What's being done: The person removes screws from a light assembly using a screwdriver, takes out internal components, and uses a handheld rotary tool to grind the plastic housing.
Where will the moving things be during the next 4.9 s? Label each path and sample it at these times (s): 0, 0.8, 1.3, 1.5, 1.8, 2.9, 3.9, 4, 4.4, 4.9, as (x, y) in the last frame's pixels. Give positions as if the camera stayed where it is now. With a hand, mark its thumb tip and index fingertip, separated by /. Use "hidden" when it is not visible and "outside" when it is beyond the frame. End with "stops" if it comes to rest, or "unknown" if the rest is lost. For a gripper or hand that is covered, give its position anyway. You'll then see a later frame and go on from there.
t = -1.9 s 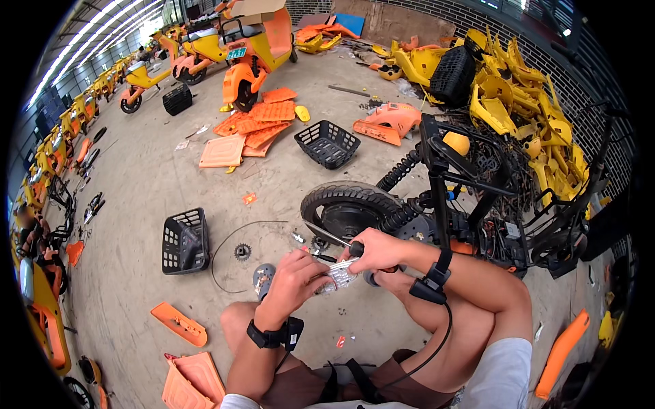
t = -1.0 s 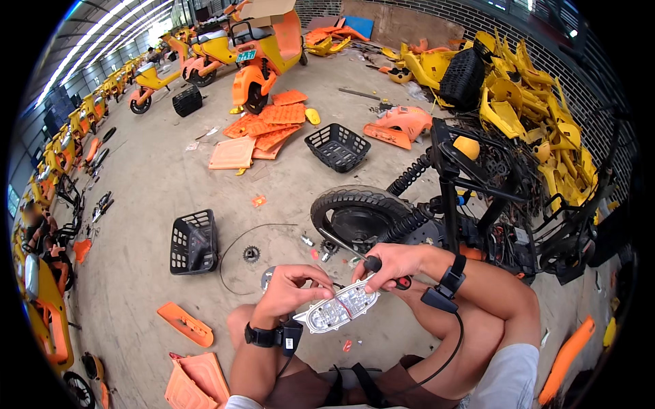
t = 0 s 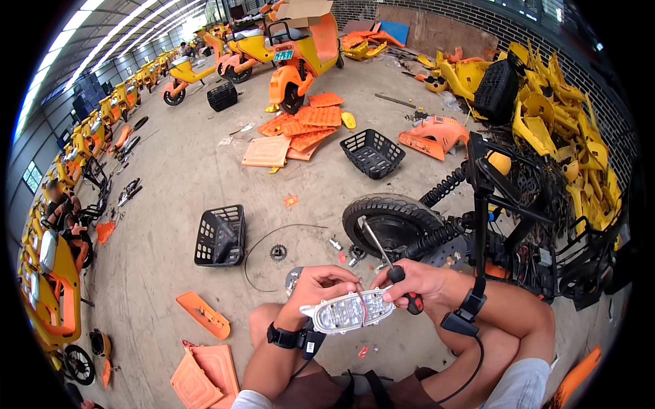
white LED light assembly with wire: (352, 312) (346, 242) (343, 234) (337, 244) (332, 244) (335, 250) (338, 247) (336, 247) (344, 239) (363, 232)
screwdriver with red and black handle: (395, 272) (398, 242) (391, 238) (385, 244) (380, 246) (375, 254) (382, 251) (380, 252) (387, 245) (418, 222)
left hand: (352, 287)/(354, 283) (335, 258)/(339, 245) (320, 252)/(332, 240) (322, 251)/(331, 242) (331, 254)/(334, 241) (343, 259)/(339, 242) (330, 256)/(334, 248) (331, 253)/(337, 253) (330, 256)/(336, 251) (340, 287)/(369, 277)
right hand: (385, 298)/(370, 293) (375, 245)/(370, 244) (368, 245)/(366, 242) (362, 255)/(361, 247) (359, 259)/(360, 249) (364, 261)/(363, 238) (366, 260)/(370, 217) (364, 261)/(368, 219) (367, 253)/(374, 216) (390, 225)/(397, 204)

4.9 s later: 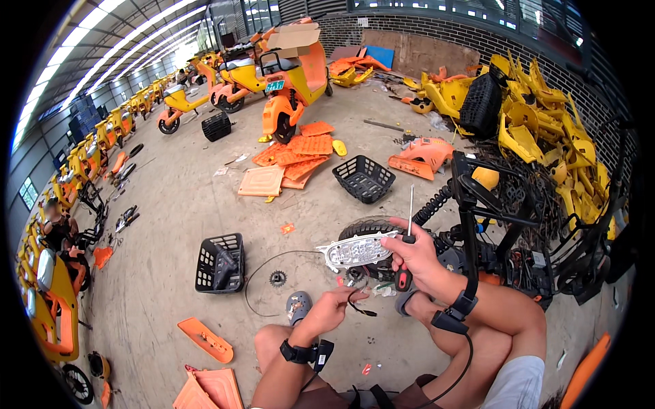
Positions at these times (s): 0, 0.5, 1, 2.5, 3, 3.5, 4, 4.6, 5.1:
white LED light assembly with wire: (359, 252) (365, 269) (364, 280) (324, 281) (325, 282) (325, 282) (327, 279) (331, 269) (343, 270)
screwdriver with red and black handle: (408, 238) (405, 248) (391, 262) (382, 294) (384, 298) (377, 301) (382, 298) (380, 266) (383, 269)
left hand: (341, 304)/(367, 292) (351, 293)/(330, 252) (364, 297)/(352, 264) (319, 287)/(329, 260) (324, 288)/(330, 262) (325, 290)/(331, 264) (327, 287)/(330, 260) (345, 283)/(332, 259) (357, 284)/(341, 259)
right hand: (383, 243)/(389, 224) (381, 251)/(384, 239) (374, 253)/(370, 259) (376, 301)/(366, 289) (376, 303)/(364, 290) (374, 308)/(368, 296) (373, 305)/(364, 293) (368, 274)/(366, 253) (365, 284)/(366, 263)

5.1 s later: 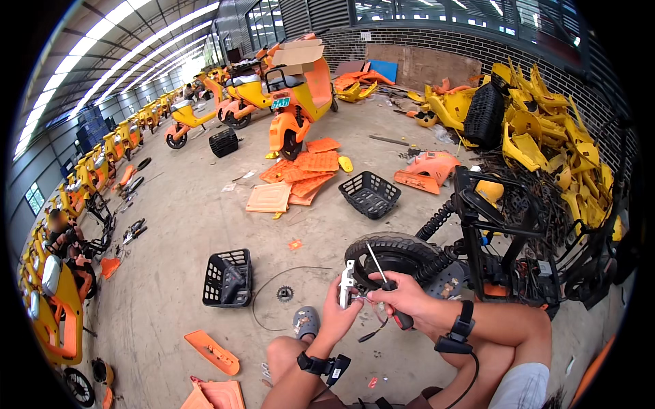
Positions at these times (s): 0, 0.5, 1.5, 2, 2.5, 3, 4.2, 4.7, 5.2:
white LED light assembly with wire: (347, 286) (342, 286) (351, 295) (349, 292) (351, 293) (347, 291) (353, 291) (350, 287) (332, 284)
left hand: (362, 299)/(346, 275) (357, 299)/(340, 275) (355, 299)/(356, 288) (354, 298)/(353, 286) (356, 298)/(355, 285) (351, 295)/(355, 283) (348, 292)/(353, 278) (346, 285)/(350, 274) (317, 282)/(333, 270)
right hand: (368, 299)/(370, 279) (361, 311)/(361, 284) (371, 283)/(375, 285) (372, 285)/(376, 289) (370, 287)/(375, 290) (369, 291)/(372, 295) (372, 299)/(376, 305) (377, 302)/(378, 306) (374, 303)/(375, 299)

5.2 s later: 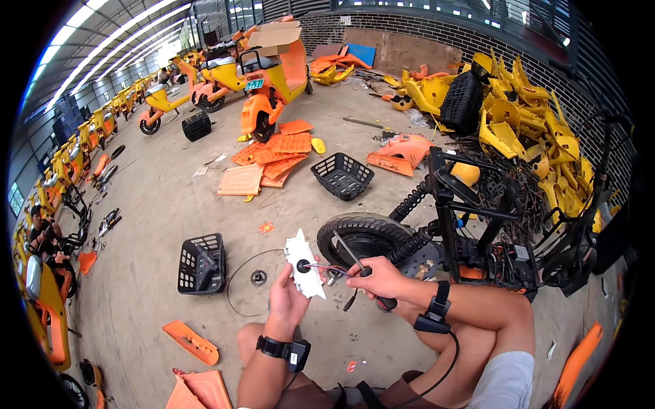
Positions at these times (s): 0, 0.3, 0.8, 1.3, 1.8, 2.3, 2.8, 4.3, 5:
white LED light assembly with wire: (304, 266) (289, 265) (297, 264) (360, 278) (321, 298) (335, 263) (356, 292) (371, 293) (353, 305)
screwdriver with red and black handle: (364, 270) (361, 269) (373, 265) (379, 256) (364, 267) (370, 259) (372, 259) (376, 256) (369, 270)
left hand: (289, 264)/(305, 251) (281, 267)/(283, 250) (306, 275)/(290, 251) (316, 271)/(315, 261) (319, 281)/(317, 271) (320, 279)/(322, 277) (344, 306)/(342, 310) (357, 317)/(359, 306) (324, 283)/(327, 273)
right hand: (347, 284)/(349, 280) (345, 282)/(346, 279) (360, 264)/(352, 275) (369, 250)/(359, 260) (347, 269)/(346, 278) (351, 264)/(353, 270) (355, 265)/(354, 273) (361, 266)/(354, 264) (359, 287)/(352, 287)

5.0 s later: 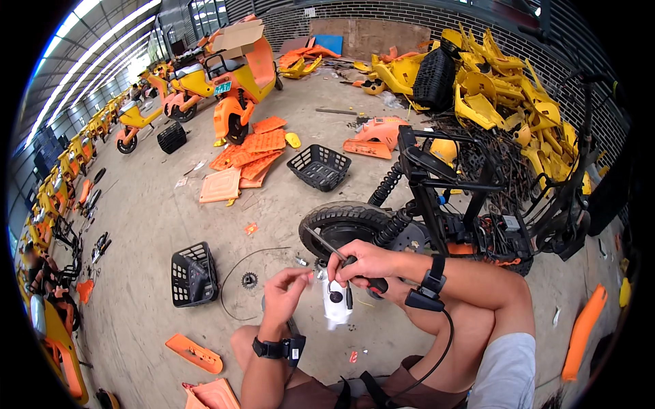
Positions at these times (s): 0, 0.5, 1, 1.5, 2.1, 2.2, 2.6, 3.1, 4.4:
white LED light assembly with wire: (336, 299) (345, 297) (342, 305) (353, 283) (345, 298) (344, 282) (328, 280) (375, 301) (326, 301)
screwdriver with red and black handle: (348, 261) (352, 243) (353, 249) (357, 245) (353, 245) (355, 240) (358, 245) (361, 238) (356, 245)
left hand: (306, 279)/(308, 269) (327, 320)/(326, 319) (329, 287)/(326, 274) (338, 317)/(340, 317) (327, 294)/(327, 287) (332, 310)/(335, 301) (299, 267)/(296, 256) (327, 335)/(331, 337) (318, 283)/(315, 270)
right hand: (340, 279)/(333, 280) (341, 259)/(334, 259) (342, 267)/(336, 268) (346, 260)/(340, 259) (343, 261)/(337, 261) (343, 254)/(338, 253) (348, 262)/(341, 262) (348, 252)/(343, 252) (343, 261)/(337, 261)

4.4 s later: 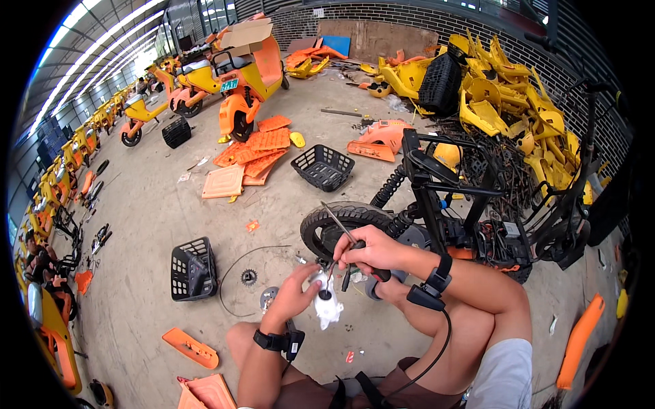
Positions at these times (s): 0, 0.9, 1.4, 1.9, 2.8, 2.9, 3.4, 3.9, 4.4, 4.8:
white LED light assembly with wire: (325, 298) (332, 305) (330, 269) (312, 260) (291, 257) (291, 256) (292, 256) (290, 259) (288, 260) (293, 263)
screwdriver with red and black handle: (357, 243) (353, 246) (350, 246) (351, 276) (338, 270) (338, 271) (337, 269) (337, 270) (334, 273) (341, 262)
left hand: (318, 281)/(316, 268) (326, 296)/(321, 280) (337, 276)/(317, 252) (306, 258)/(306, 245) (289, 261)/(280, 244) (291, 262)/(281, 244) (292, 260)/(280, 247) (291, 262)/(281, 248) (288, 264)/(278, 248) (290, 262)/(290, 247)
right hand: (344, 259)/(338, 259) (340, 260)/(334, 259) (340, 262)/(329, 259) (341, 295)/(326, 294) (328, 269)/(334, 282) (327, 270)/(334, 282) (327, 268)/(334, 280) (326, 271)/(332, 277) (323, 273)/(328, 278) (323, 262)/(322, 267)

